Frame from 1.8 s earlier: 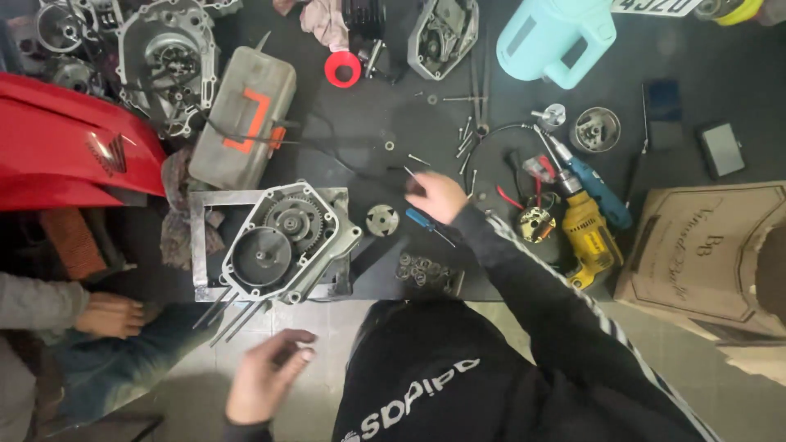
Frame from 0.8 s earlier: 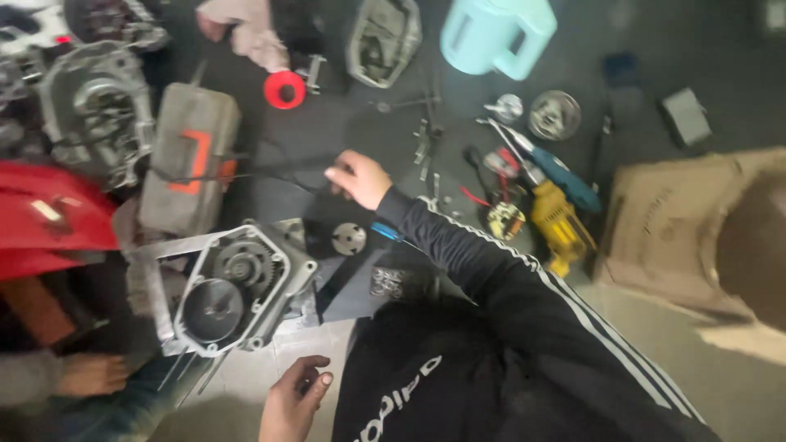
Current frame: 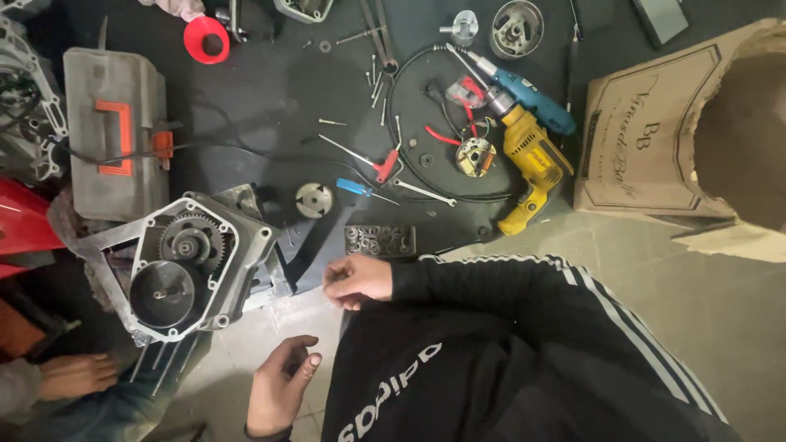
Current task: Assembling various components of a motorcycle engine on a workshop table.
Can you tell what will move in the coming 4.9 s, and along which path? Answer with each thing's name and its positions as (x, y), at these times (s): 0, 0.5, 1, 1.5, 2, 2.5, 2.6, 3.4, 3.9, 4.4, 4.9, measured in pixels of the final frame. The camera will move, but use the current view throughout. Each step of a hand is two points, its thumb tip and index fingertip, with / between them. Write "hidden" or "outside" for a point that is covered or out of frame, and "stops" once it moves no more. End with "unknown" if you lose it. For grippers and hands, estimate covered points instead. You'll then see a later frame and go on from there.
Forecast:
flat metal washer: (329, 286) (324, 317) (231, 296) (189, 273) (151, 252) (163, 262) (165, 264) (182, 279) (264, 205) (322, 152) (366, 113)
left hand: (319, 357)/(313, 342) (289, 368)/(294, 356) (225, 364)/(227, 354) (241, 322)/(240, 312) (233, 334)/(231, 323) (245, 324)/(244, 312) (242, 329)/(240, 319) (238, 341)/(234, 331) (253, 341)/(251, 326) (359, 302)/(356, 293) (373, 269)/(367, 266)
right hand: (328, 293)/(333, 294) (334, 323)/(321, 319) (237, 289)/(229, 276) (156, 276)/(152, 256) (155, 271)/(125, 260) (198, 297)/(170, 286) (201, 293)/(158, 289) (192, 293)/(167, 286) (337, 132)/(337, 128) (409, 146)/(410, 142) (382, 127)/(382, 118)

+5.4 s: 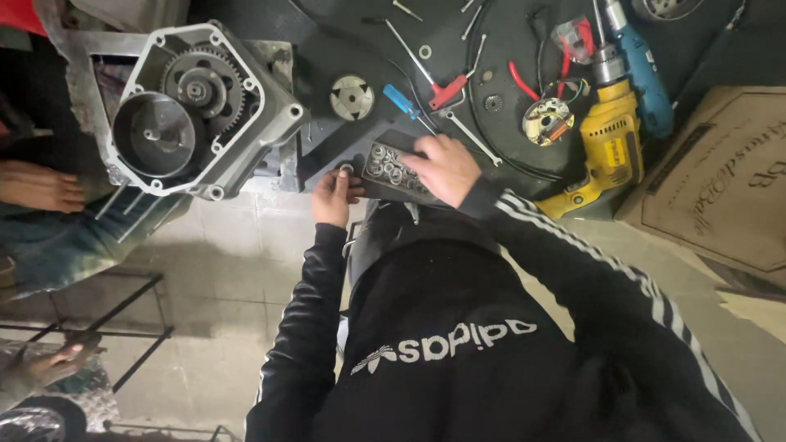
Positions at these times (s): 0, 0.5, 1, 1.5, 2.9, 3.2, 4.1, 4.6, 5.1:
silver three-shoe clutch rotor: (351, 97) (351, 97) (351, 97) (351, 97) (337, 66) (209, 40) (130, 162) (135, 168) (126, 174)
thin metal spacer ring: (346, 169) (350, 175) (358, 168) (351, 168) (351, 169) (349, 168) (348, 170) (350, 171) (352, 191)
left hand: (341, 174)/(348, 174) (347, 176)/(353, 177) (350, 171)/(358, 172) (345, 170)/(354, 167) (346, 171)/(355, 168) (346, 171)/(355, 171) (345, 174)/(354, 176) (345, 174)/(354, 175) (342, 192)/(348, 191)
right hand: (417, 174)/(401, 164) (403, 170)/(404, 164) (399, 134)/(406, 132) (149, 183)/(117, 169) (344, 108)/(316, 36) (211, 93)/(188, 11) (171, 214)/(129, 158) (162, 191)/(124, 159) (147, 196)/(100, 177)

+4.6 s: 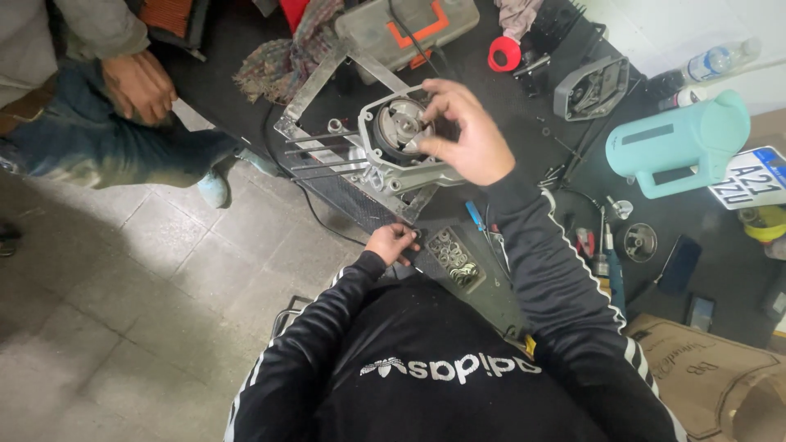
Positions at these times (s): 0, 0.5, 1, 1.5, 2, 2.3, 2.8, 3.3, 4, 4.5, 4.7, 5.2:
silver three-shoe clutch rotor: (404, 125) (397, 124) (401, 117) (402, 114) (401, 116) (401, 116) (404, 116) (403, 116) (404, 114) (407, 114) (435, 79) (564, 233)
dark steel clutch drum: (398, 131) (398, 131) (398, 131) (398, 131) (398, 131) (398, 131) (398, 131) (398, 131) (402, 113) (408, 114) (437, 79) (566, 233)
left hand: (413, 234)/(414, 240) (407, 244)/(408, 246) (375, 193)/(366, 163) (405, 159)/(394, 88) (409, 155)/(399, 87) (408, 154)/(399, 87) (407, 156)/(401, 82) (406, 155)/(404, 84) (406, 155)/(406, 84) (411, 152)/(410, 81) (440, 127)/(439, 39) (541, 247)/(542, 206)
right hand: (419, 150)/(432, 119) (409, 145)/(401, 114) (411, 142)/(405, 111) (412, 141)/(410, 111) (414, 140)/(410, 111) (415, 139)/(410, 111) (414, 137)/(411, 112) (416, 135)/(409, 109) (416, 134)/(412, 108) (481, 113)/(477, 106) (499, 112)/(493, 102) (614, 237)/(578, 202)

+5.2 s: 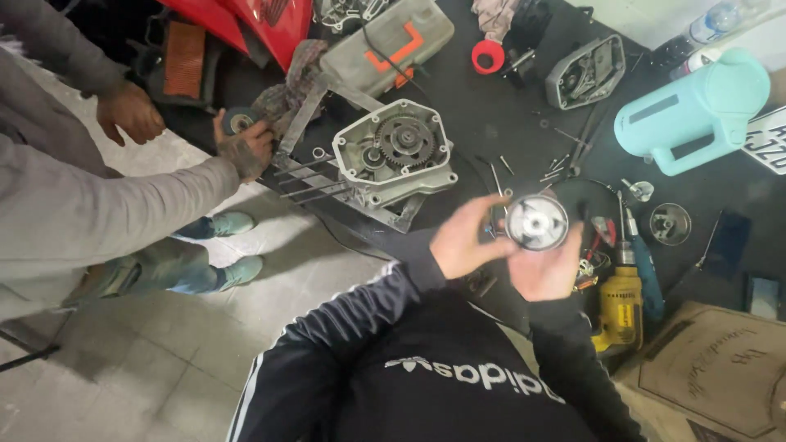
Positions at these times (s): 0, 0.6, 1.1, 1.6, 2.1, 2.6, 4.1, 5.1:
silver three-shoe clutch rotor: (537, 222) (452, 229) (440, 227) (437, 223) (447, 216) stops
dark steel clutch drum: (537, 222) (505, 230) (511, 256) (507, 268) (503, 269) (506, 265) stops
left hand: (506, 243)/(503, 201) (451, 226)/(463, 218) (449, 227)/(454, 222) (447, 225)/(434, 214) (450, 223)/(451, 201) (451, 220)/(448, 210) (339, 289)/(343, 299) (395, 248)/(416, 247)
right hand: (578, 219)/(539, 190) (524, 233)/(511, 207) (529, 258)/(507, 244) (523, 268)/(517, 254) (511, 271)/(516, 259) (510, 264)/(519, 249) (395, 160)/(383, 141) (506, 274)/(506, 265)

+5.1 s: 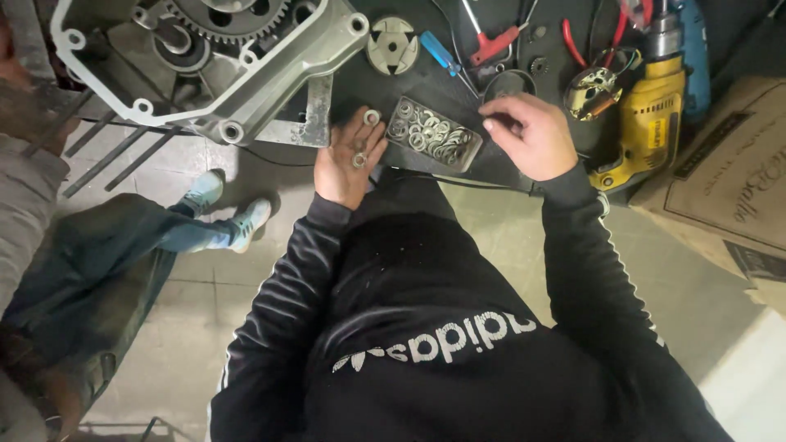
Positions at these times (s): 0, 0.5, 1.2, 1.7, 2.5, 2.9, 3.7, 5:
small metal spacer washer: (359, 158) (350, 159) (358, 161) (356, 141) (353, 108) (353, 108) (366, 104) (127, 50)
left hand: (333, 128)/(365, 112) (323, 129)/(357, 111) (329, 131)/(365, 109) (376, 113)/(388, 94) (357, 170)/(364, 146) (347, 191)/(350, 178) (373, 112)/(357, 91) (333, 218)/(337, 204)
right hand: (487, 126)/(485, 111) (447, 132)/(436, 123) (448, 140)/(439, 127) (446, 176)/(453, 137) (445, 167)/(448, 142) (410, 147)/(420, 130) (441, 161)/(443, 148) (157, 68)/(115, 37)

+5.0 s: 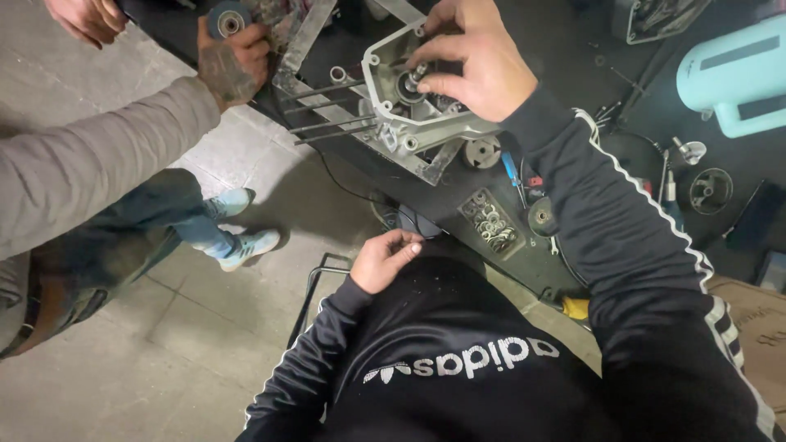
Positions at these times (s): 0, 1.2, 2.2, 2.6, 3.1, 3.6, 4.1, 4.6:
dark steel clutch drum: (544, 216) (544, 216) (551, 231) (581, 171) (455, 71) (441, 81) (450, 80) (459, 76)
left hand: (418, 248)/(419, 240) (413, 237)/(411, 226) (405, 244)/(399, 226) (409, 236)/(402, 215) (412, 231)/(408, 210) stops
right hand: (424, 94)/(420, 68) (597, 209)/(597, 206) (549, 253)/(560, 209) (577, 212)/(595, 136) (480, 117)/(429, 37) (460, 123)/(421, 40) (452, 97)/(466, 2) (528, 70)/outside

